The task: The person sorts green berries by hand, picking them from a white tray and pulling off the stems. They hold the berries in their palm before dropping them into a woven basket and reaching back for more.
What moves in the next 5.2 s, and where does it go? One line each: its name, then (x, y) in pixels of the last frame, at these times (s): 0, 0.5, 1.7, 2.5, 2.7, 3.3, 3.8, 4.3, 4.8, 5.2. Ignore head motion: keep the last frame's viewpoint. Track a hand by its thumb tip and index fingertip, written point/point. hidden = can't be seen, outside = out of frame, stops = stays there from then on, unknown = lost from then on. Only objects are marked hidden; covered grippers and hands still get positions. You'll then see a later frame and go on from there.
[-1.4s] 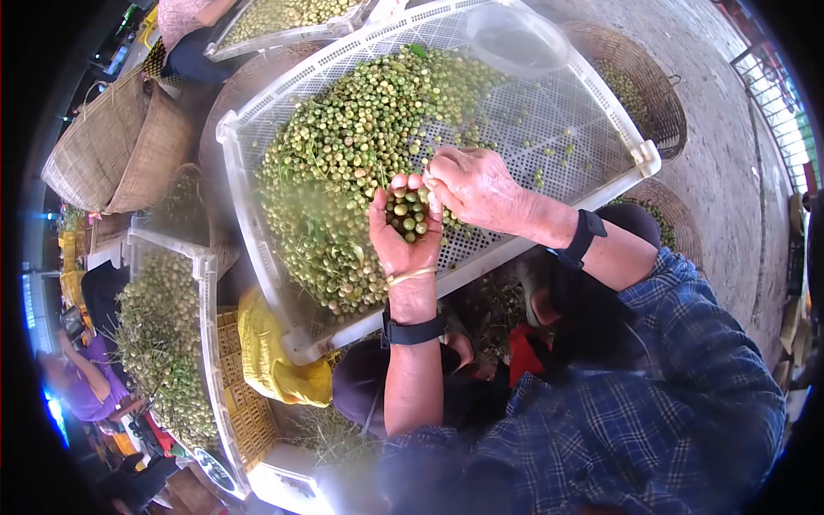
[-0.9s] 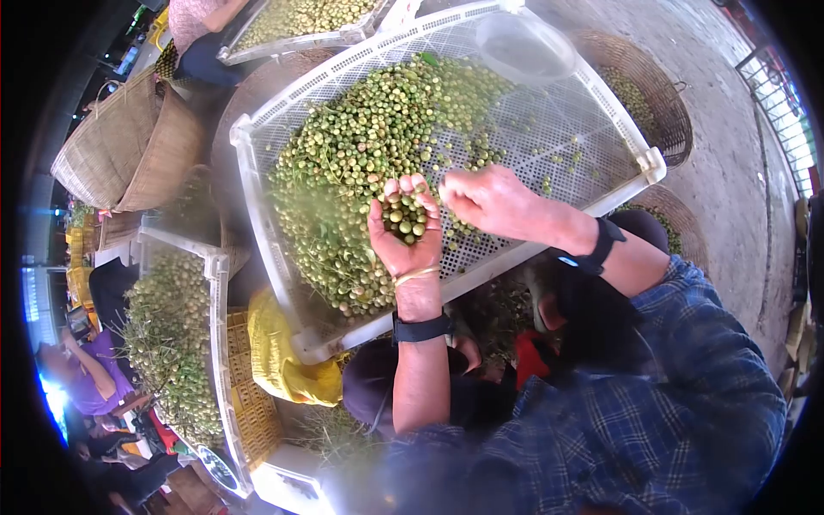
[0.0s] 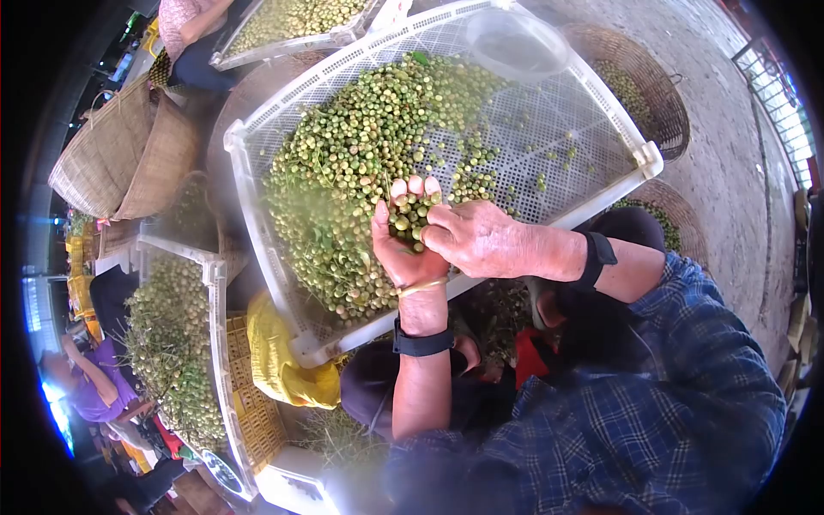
handful of green berries: (411, 219) (401, 220) (423, 216) (420, 211) (382, 214) (439, 199) (453, 189) (462, 178) (463, 176) (460, 191)
left hand: (379, 205)/(397, 188) (365, 205)/(381, 182) (415, 196)/(437, 180) (391, 191)/(407, 178) (349, 200)/(355, 181) (408, 178)/(430, 152) (392, 178)/(382, 161) (479, 185)/(475, 169) (433, 176)/(427, 165) (438, 182)/(437, 174)
right hand: (444, 252)/(443, 240) (444, 264)/(445, 250) (430, 224)/(433, 220) (442, 185)/(449, 193) (467, 307)/(466, 296) (438, 156)/(419, 168) (447, 151)/(429, 158) (453, 155)/(443, 157) (458, 143)/(443, 148) (455, 157)/(438, 166)

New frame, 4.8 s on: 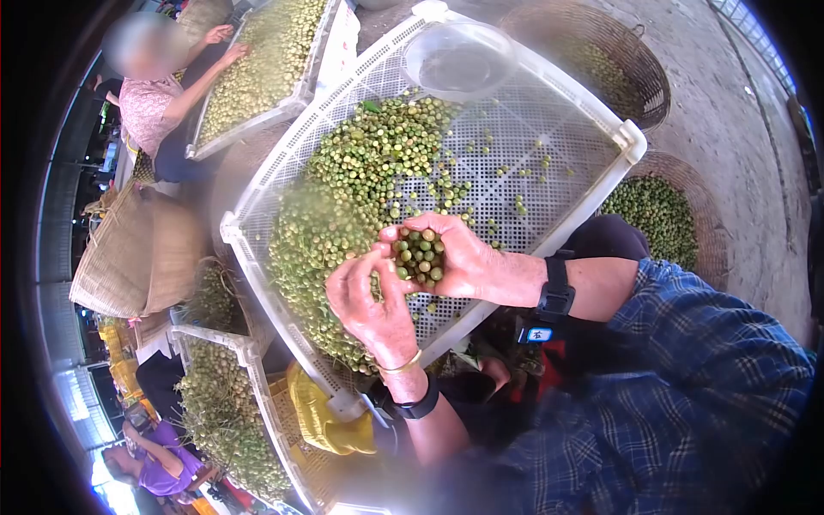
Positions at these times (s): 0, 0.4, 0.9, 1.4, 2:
left hand: (389, 266)/(379, 259) (399, 264)/(393, 261) (428, 264)/(419, 257) (434, 263)/(428, 258) (436, 251)/(428, 249)

